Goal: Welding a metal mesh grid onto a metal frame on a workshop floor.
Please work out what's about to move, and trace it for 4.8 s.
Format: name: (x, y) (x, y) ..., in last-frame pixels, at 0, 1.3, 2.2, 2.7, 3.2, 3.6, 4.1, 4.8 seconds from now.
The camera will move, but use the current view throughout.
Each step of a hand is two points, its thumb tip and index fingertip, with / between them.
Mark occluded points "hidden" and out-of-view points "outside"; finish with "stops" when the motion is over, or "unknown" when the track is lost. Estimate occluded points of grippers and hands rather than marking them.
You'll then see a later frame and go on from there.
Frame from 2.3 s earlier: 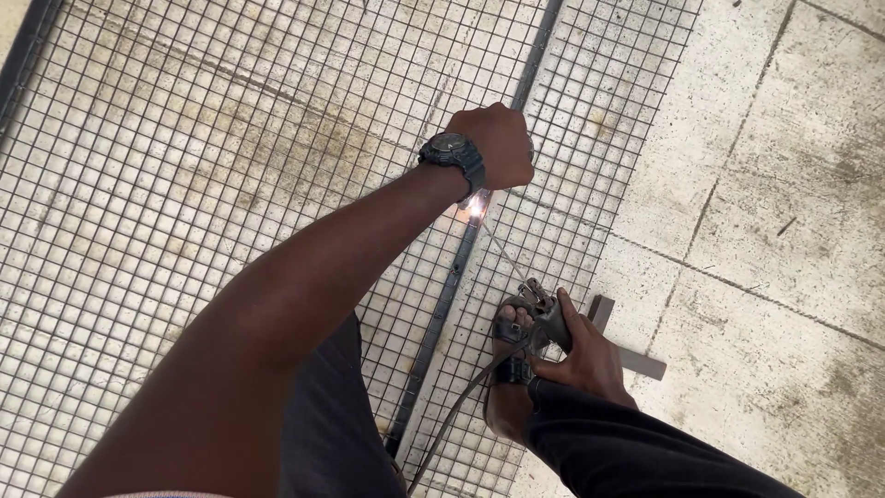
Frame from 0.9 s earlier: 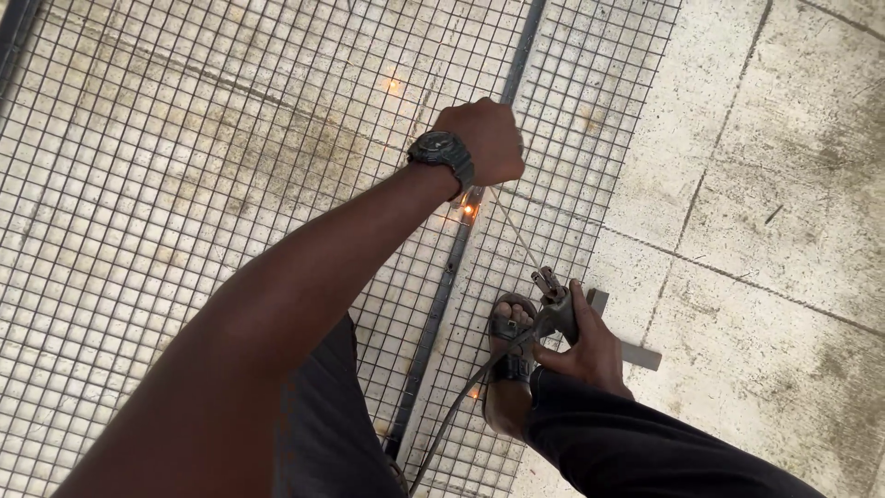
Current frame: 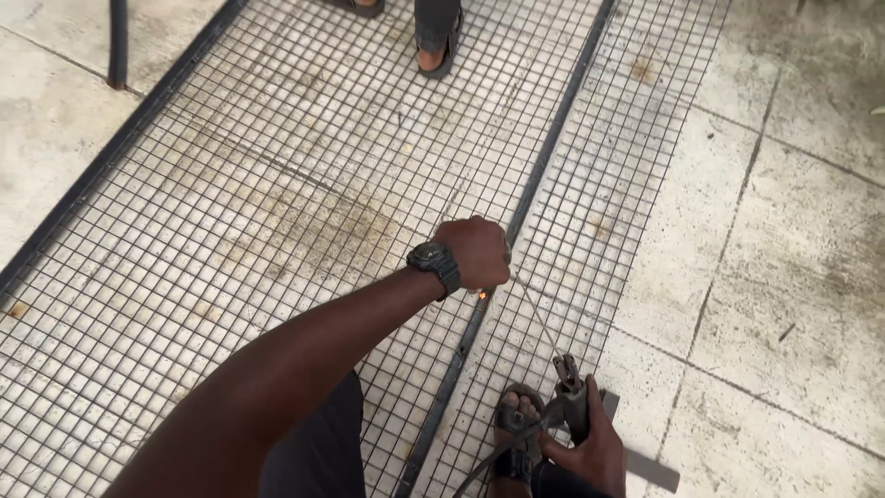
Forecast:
welding electrode holder with rod and cable: (573, 401) (572, 404) (549, 378) (544, 375) (540, 377) (539, 376) (561, 376) (575, 370)
left hand: (495, 270)/(482, 267) (510, 226)/(501, 221) (522, 217)/(514, 218) (531, 214)/(521, 211) (533, 216)/(522, 214) (533, 215)/(523, 211) (530, 215)/(520, 213) (530, 212)/(517, 207)
right hand: (541, 434)/(594, 376) (534, 433)/(593, 378) (514, 420)/(569, 357) (513, 416)/(564, 351) (507, 415)/(559, 353) (505, 415)/(559, 355) (523, 409)/(586, 354) (536, 398)/(601, 349)

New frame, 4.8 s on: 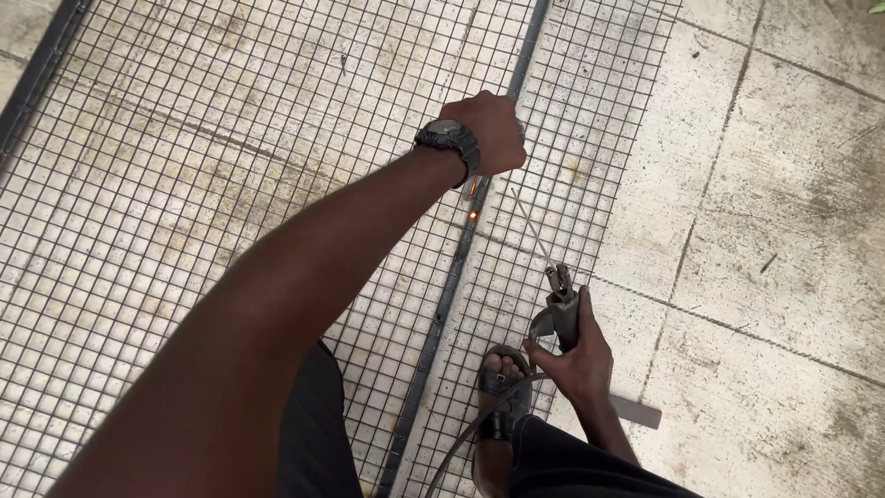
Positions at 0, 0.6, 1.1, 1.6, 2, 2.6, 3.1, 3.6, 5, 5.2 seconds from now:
welding electrode holder with rod and cable: (564, 310) (560, 304) (555, 271) (546, 256) (544, 251) (546, 249) (546, 250) (548, 253) (631, 219) (688, 245)
small metal hand tool: (472, 187) (481, 163) (488, 144) hidden hidden hidden hidden hidden (498, 155) (497, 157)
left hand: (508, 147)/(493, 143) (497, 115)/(490, 114) (518, 108)/(509, 115) (532, 105)/(520, 108) (543, 84)/(533, 76) (547, 90)/(532, 86) (548, 90)/(536, 91) (545, 87)/(534, 90) (509, 128)/(500, 134) (490, 132)/(481, 142)
right hand: (527, 341)/(590, 286) (524, 338)/(584, 279) (522, 311)/(578, 249) (515, 294)/(567, 231) (520, 291)/(567, 225) (517, 287)/(568, 225) (517, 288)/(568, 225) (519, 290)/(569, 228) (601, 239)/(651, 199) (659, 251)/(692, 231)

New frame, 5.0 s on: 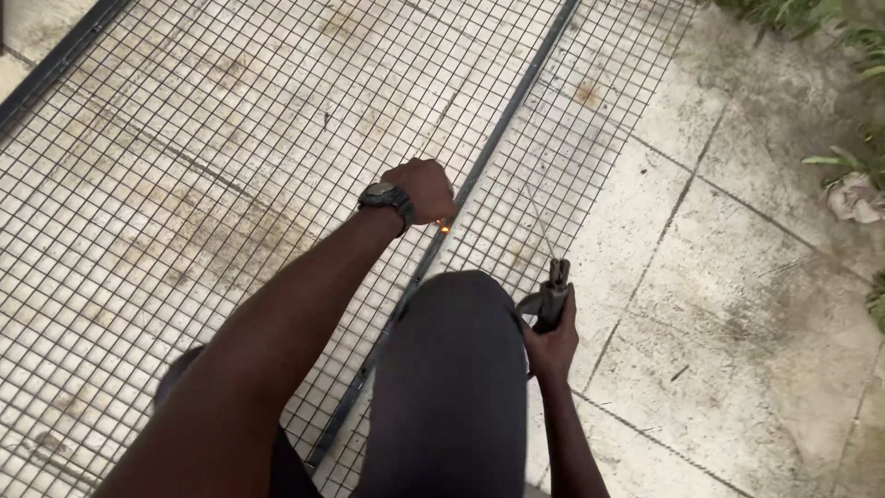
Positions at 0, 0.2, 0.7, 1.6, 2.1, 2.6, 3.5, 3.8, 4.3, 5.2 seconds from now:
welding electrode holder with rod and cable: (552, 300) (598, 334) (644, 317) (507, 312) (495, 329) (496, 347) (477, 347) (470, 352) (439, 362) (442, 370)
small metal hand tool: (430, 225) (431, 226) (412, 227) hidden hidden hidden (377, 242) (376, 252) (373, 260) (367, 272)
left hand: (442, 205)/(436, 207) (428, 203)/(421, 209) (425, 199)/(420, 198) (378, 216)/(370, 206) (384, 229)/(374, 220) (394, 239)/(383, 235) (379, 222)/(369, 213) (381, 233)/(370, 228) (394, 248)/(386, 243) (394, 247)/(386, 246)
right hand: (522, 314)/(572, 285) (571, 335)/(604, 321) (652, 302)/(662, 298) (463, 336)/(514, 293) (455, 356)/(509, 305) (457, 374)/(515, 323) (440, 385)/(498, 322) (435, 387)/(491, 323) (415, 405)/(457, 333) (415, 412)/(462, 343)

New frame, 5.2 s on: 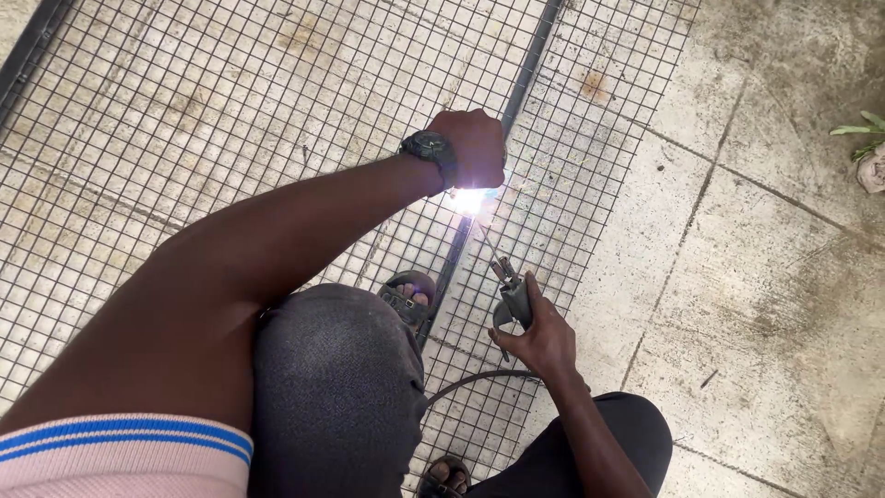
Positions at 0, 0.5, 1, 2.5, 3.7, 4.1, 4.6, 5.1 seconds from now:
welding electrode holder with rod and cable: (516, 297) (518, 298) (517, 296) (565, 274) (532, 271) (525, 259) stops
small metal hand tool: (458, 194) (457, 193) (460, 190) (482, 129) (483, 155) hidden hidden hidden
left hand: (486, 168)/(476, 168) (485, 168)/(474, 162) (486, 166)/(476, 159) (495, 101)/(484, 96) (528, 114)/(517, 115) stops
right hand: (490, 334)/(534, 272) (493, 337)/(535, 274) (492, 336)/(535, 273) (525, 301)/(592, 253) (502, 306)/(556, 248) (494, 294)/(547, 237) stops

